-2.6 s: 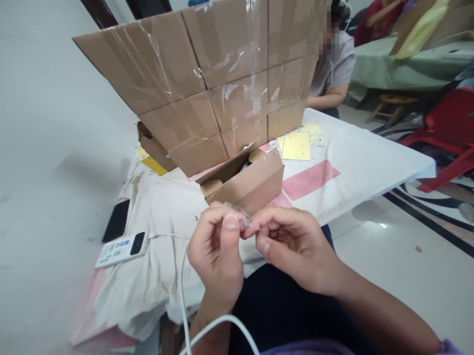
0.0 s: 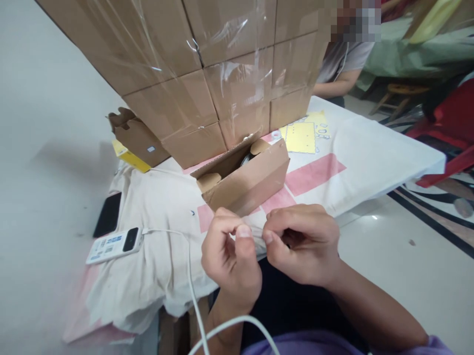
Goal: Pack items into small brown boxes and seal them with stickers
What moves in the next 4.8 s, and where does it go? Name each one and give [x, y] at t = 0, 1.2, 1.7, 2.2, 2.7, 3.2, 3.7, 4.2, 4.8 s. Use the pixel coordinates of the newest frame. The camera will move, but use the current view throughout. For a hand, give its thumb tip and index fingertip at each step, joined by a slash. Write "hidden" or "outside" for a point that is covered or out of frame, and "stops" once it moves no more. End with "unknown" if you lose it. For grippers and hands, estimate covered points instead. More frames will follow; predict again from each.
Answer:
small brown cardboard box: [246, 179] [246, 179] [246, 179] [242, 180] [241, 178] [237, 181] [234, 179] [237, 178] [251, 185]
strip of clear tape: [254, 230] [256, 212] [269, 201] [253, 172] [239, 150] [239, 167] [239, 165] [239, 168] [254, 176]
left hand: [243, 223]/[249, 240] [256, 222]/[259, 230] [215, 204]/[214, 209] [228, 192]/[229, 174] [239, 199]/[233, 178] [238, 200]/[232, 179] [236, 199]/[232, 179] [237, 199]/[233, 179] [244, 201]/[241, 180]
right hand: [261, 233]/[275, 251] [267, 221]/[268, 233] [279, 210]/[284, 228] [257, 176]/[268, 190] [239, 154]/[247, 156] [242, 170]/[246, 171] [253, 172]/[244, 167] [262, 186]/[242, 171] [299, 209]/[271, 184]

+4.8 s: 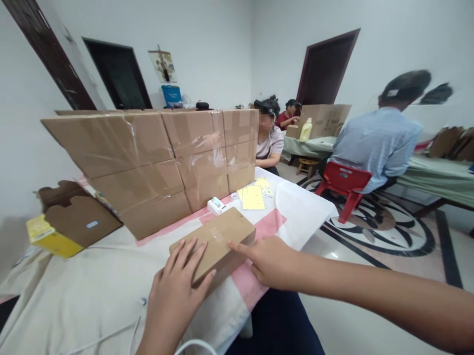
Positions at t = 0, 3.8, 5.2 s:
small brown cardboard box: [80, 215] [166, 283] [209, 275]
yellow product carton: [52, 238] [103, 250] [213, 253]
left hand: [209, 265]/[205, 243] [28, 292]/[73, 264] [206, 272]/[200, 262]
right hand: [255, 262]/[231, 243] outside outside

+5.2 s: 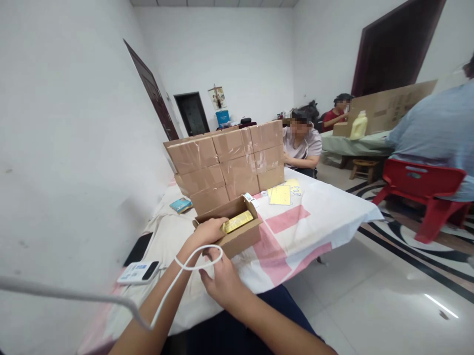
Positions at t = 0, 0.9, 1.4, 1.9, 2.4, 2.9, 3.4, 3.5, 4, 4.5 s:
small brown cardboard box: [231, 228] [226, 231] [226, 236] [220, 243] [227, 240] [221, 235] [221, 229] stops
yellow product carton: [237, 222] [222, 223] [223, 226] [226, 228] hidden hidden hidden hidden hidden hidden
left hand: [231, 229]/[228, 224] [205, 225]/[203, 223] [209, 241]/[207, 228] [212, 244]/[199, 224] [213, 232]/[216, 228] [227, 235]/[219, 222] stops
right hand: [204, 270]/[203, 256] [249, 209]/[249, 198] [244, 221]/[244, 213] [237, 223]/[240, 212] [240, 219]/[233, 210] [238, 210]/[232, 208] [250, 195]/[252, 198] [249, 196]/[251, 198] [249, 193]/[251, 196] [255, 202]/[259, 207]

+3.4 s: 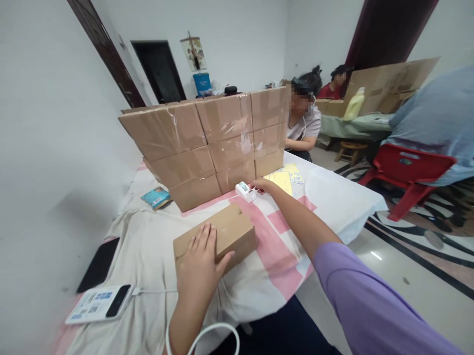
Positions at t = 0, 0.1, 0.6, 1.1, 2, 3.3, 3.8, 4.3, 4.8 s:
strip of clear tape: hidden hidden hidden hidden [251, 199] hidden hidden hidden [217, 232]
right hand: [247, 186]/[249, 189] [245, 186]/[248, 189] [246, 184]/[249, 187] [254, 194]/[259, 200] [251, 197]/[258, 193] [232, 272]/[229, 269] [230, 234]/[227, 216] [224, 231]/[220, 221] [227, 228]/[220, 218]

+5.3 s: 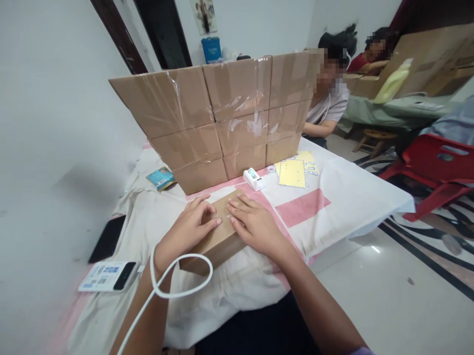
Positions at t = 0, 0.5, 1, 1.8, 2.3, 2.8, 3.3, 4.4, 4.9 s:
small brown cardboard box: [218, 235] [214, 237] [223, 233] [236, 235] [232, 232] [237, 227] [242, 203] [234, 216] [242, 214]
left hand: [219, 218]/[214, 213] [220, 225]/[215, 208] [216, 218]/[215, 208] [213, 216]/[214, 206] [211, 216]/[215, 203] [213, 216]/[216, 204] [211, 220]/[211, 208] [201, 223]/[202, 212] [210, 222]/[212, 210]
right hand: [232, 219]/[224, 208] [233, 220]/[224, 208] [234, 221]/[225, 209] [233, 224]/[225, 212] [232, 225]/[225, 213] [275, 207]/[268, 206] [295, 157]/[298, 159] [257, 209]/[257, 211] [255, 214]/[257, 212]

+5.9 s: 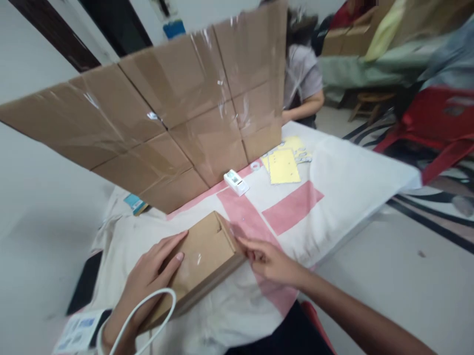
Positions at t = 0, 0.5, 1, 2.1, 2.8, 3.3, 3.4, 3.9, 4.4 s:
small brown cardboard box: [200, 264] [191, 293] [182, 336] [335, 121] [193, 157] hidden hidden hidden hidden
small brown cardboard box: hidden hidden hidden hidden [53, 198] [89, 179] [93, 175] [75, 191] [10, 220]
blue printed packet: [136, 203] [136, 203] [136, 203] [136, 203] [136, 203] [119, 207] [123, 205] [118, 210] [85, 225]
left hand: [179, 253]/[184, 233] [178, 249]/[187, 228] [180, 255]/[188, 231] [227, 286]/[228, 261] [127, 253]/[110, 245] [124, 205]/[131, 206] [129, 202]/[135, 202] [123, 204]/[125, 207] [78, 222]/[71, 218]
right hand: [251, 266]/[230, 237] [248, 276]/[227, 248] [236, 289]/[225, 241] [332, 138]/[378, 111] [140, 233]/[114, 219] [97, 191]/[85, 171] [98, 188]/[96, 173] [104, 189]/[102, 189] [79, 206]/[69, 209]

